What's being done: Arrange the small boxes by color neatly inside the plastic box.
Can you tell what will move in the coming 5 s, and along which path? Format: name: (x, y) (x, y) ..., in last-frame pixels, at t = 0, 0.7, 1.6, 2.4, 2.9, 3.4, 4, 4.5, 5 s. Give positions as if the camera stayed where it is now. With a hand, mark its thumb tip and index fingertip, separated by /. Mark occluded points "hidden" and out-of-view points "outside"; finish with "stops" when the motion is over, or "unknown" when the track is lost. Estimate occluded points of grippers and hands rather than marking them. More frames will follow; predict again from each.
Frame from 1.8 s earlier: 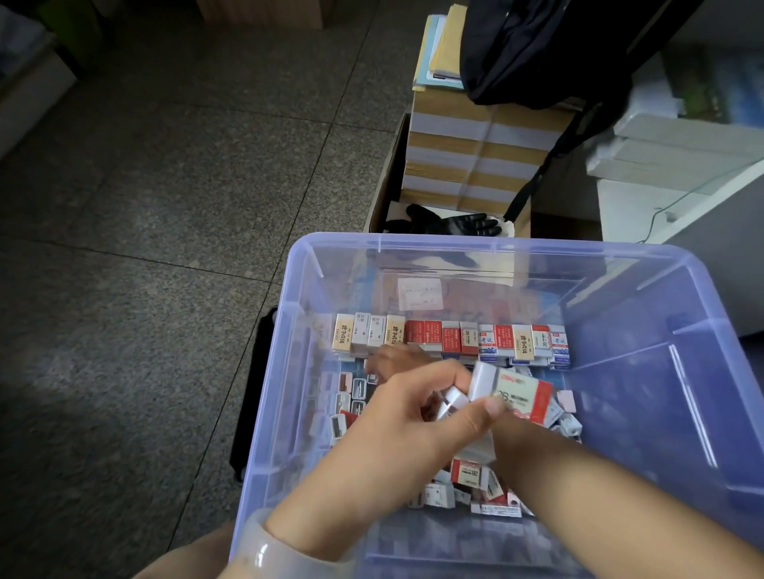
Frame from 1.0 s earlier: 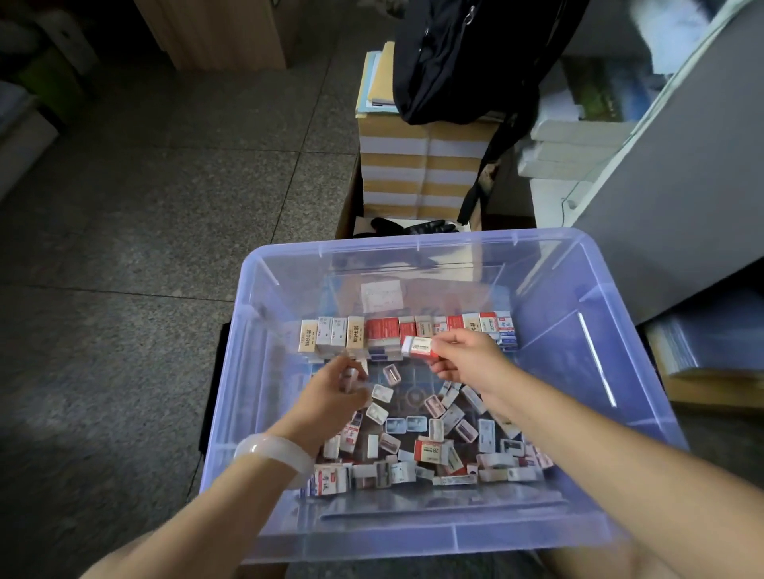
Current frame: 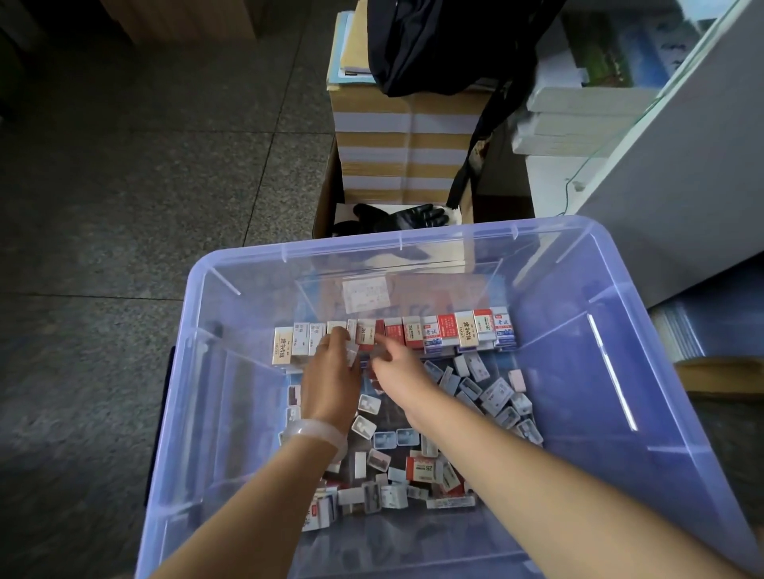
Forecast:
handful of small white boxes: (351, 351) (357, 331) (363, 337) hidden hidden hidden hidden hidden hidden
blue and white eraser boxes: (318, 512) (318, 512) (318, 512) (318, 512) (318, 512) (289, 532) (318, 498) (341, 472) (343, 494)
red and white eraser box: (421, 469) (421, 469) (421, 469) (421, 469) (420, 473) (438, 484) (427, 489) (415, 482) (418, 442)
left hand: (348, 356)/(349, 346) (346, 377)/(362, 327) (348, 318)/(357, 319) (350, 374)/(347, 389) (310, 531)/(328, 483) (319, 520)/(314, 492) (339, 516)/(335, 488) (333, 481)/(332, 455) (333, 510)/(350, 462)
right hand: (374, 356)/(374, 327) (386, 353)/(382, 318) (368, 340)/(362, 334) (440, 351)/(421, 344) (432, 472)/(397, 445) (450, 504)/(431, 467) (436, 494)/(409, 469) (409, 509)/(397, 478) (412, 510)/(395, 483)

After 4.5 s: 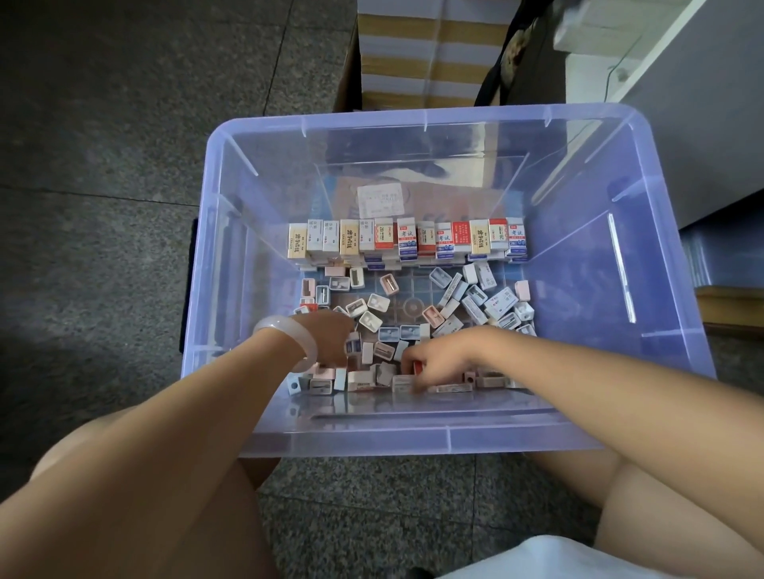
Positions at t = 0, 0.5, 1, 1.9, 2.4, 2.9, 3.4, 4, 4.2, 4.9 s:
blue and white eraser boxes: (353, 345) (354, 366) (380, 285) (397, 236) (400, 237) (410, 237) (416, 240) (420, 241) (419, 242) (430, 242)
red and white eraser box: (418, 368) (425, 331) (434, 286) (428, 228) (423, 226) (444, 231) (443, 226) (438, 230) (439, 228) (442, 224)
white eraser box with red end: hidden (412, 384) (433, 264) hidden hidden hidden (460, 226) (447, 226) (442, 226) (471, 227)
left hand: (343, 361)/(343, 342) (342, 386)/(359, 352) (392, 305)/(390, 305) (415, 252)/(410, 256) (418, 252)/(422, 253) (428, 253)/(429, 259) (432, 257)/(433, 262) (434, 259)/(441, 258) (433, 259)/(439, 262) (446, 263)/(447, 260)
right hand: (411, 387)/(402, 366) (413, 388)/(399, 370) (424, 264)/(417, 269) (421, 229)/(433, 221) (430, 226)/(433, 225) (439, 231)/(446, 209) (452, 230)/(450, 221) (433, 240)/(432, 216) (443, 236)/(445, 213) (462, 221)/(464, 210)

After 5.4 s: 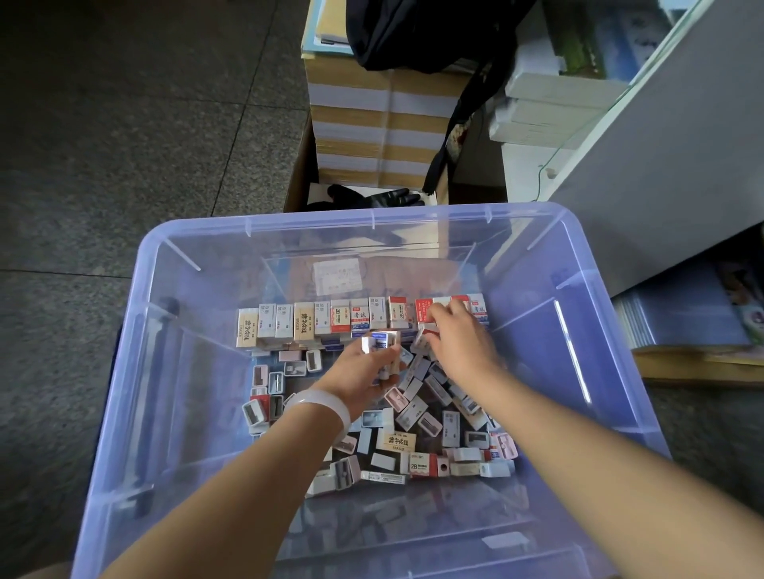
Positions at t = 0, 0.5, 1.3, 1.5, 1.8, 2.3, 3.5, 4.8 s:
blue and white eraser boxes: (381, 341) (383, 345) (372, 336) (376, 332) (376, 327) (412, 309) (469, 311) (457, 306)
white eraser box with red end: (430, 310) (433, 310) (412, 310) stops
beige eraser box: hidden (395, 363) (398, 339) (410, 332) (434, 310) stops
left hand: (400, 351)/(402, 347) (403, 354)/(404, 349) (402, 345)/(409, 350) (406, 335)/(410, 349) (394, 328)/(395, 337) (415, 309)/(420, 313) (364, 330)/(374, 329) (320, 388)/(324, 388)
right hand: (429, 330)/(428, 306) (435, 320)/(433, 319) (403, 347)/(397, 327) (414, 337)/(413, 326) (441, 314)/(443, 309) (430, 318)/(425, 310) (480, 320)/(479, 307) (418, 346)/(381, 300)

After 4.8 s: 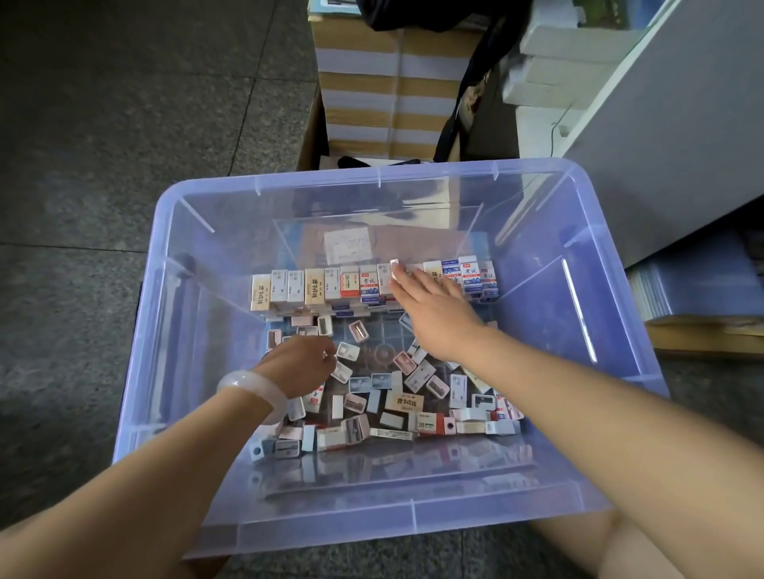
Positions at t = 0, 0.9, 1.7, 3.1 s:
beige eraser box: (405, 402) (405, 402) (402, 403) (401, 358)
red and white eraser box: (431, 423) (431, 423) (431, 423) (426, 385)
left hand: (331, 350)/(334, 351) (338, 348)/(343, 347) (362, 377)/(371, 333) (358, 449)/(348, 434)
right hand: (426, 311)/(389, 266) (403, 319)/(398, 272) (416, 409)/(418, 399) (408, 377)/(407, 369)

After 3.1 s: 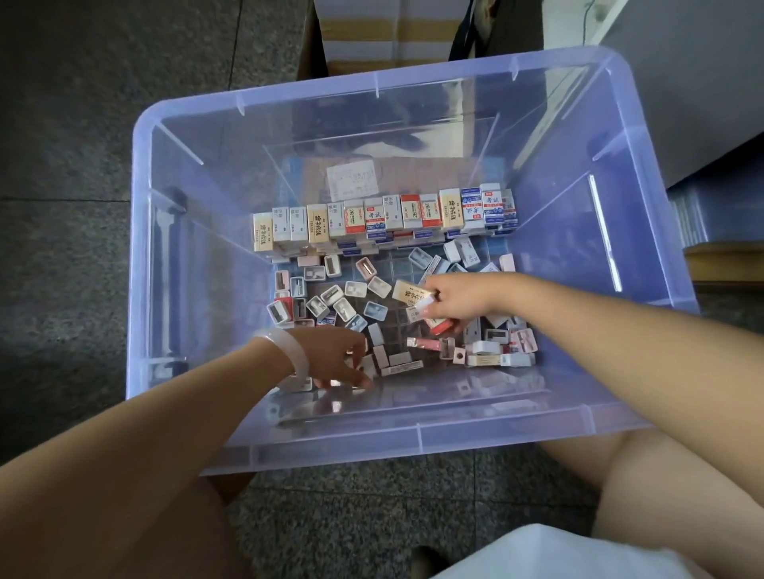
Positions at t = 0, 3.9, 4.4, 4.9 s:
beige eraser box: (411, 294) (318, 219) stops
red and white eraser box: (437, 320) (277, 220) stops
red and white eraser box: hidden (289, 284) (300, 220) (299, 216)
left hand: (370, 381)/(359, 368) (307, 293)/(304, 290) (312, 229)/(317, 232) (307, 233)/(312, 234)
right hand: (418, 312)/(417, 306) (338, 304)/(318, 280) (337, 291)/(326, 281) (348, 289)/(324, 282)

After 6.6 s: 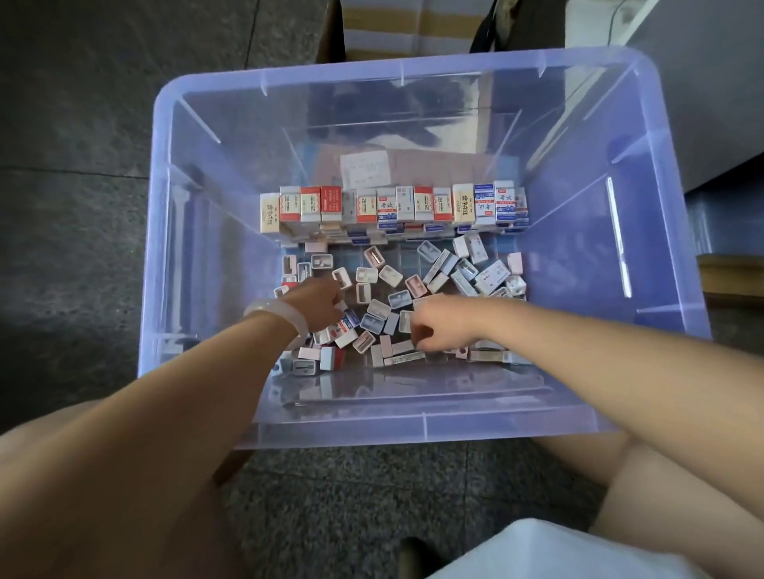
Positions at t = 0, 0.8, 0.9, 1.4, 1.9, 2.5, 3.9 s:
white, blue and red eraser box: hidden (430, 317) (457, 300) hidden hidden (449, 305) (419, 178)
beige eraser box: (486, 356) (486, 356) (486, 356) hidden hidden (474, 328) (372, 198)
left hand: (340, 307)/(335, 309) (360, 336)/(350, 298) (367, 328)/(359, 289) (350, 321)/(360, 302) (401, 286)/(411, 291) (422, 307)/(419, 300) (354, 234)/(344, 188)
right hand: (417, 344)/(420, 341) (440, 337)/(408, 301) (473, 315)/(447, 290) (492, 364)/(484, 349) (469, 367)/(476, 337) (438, 314)/(457, 331) (422, 183)/(410, 198)

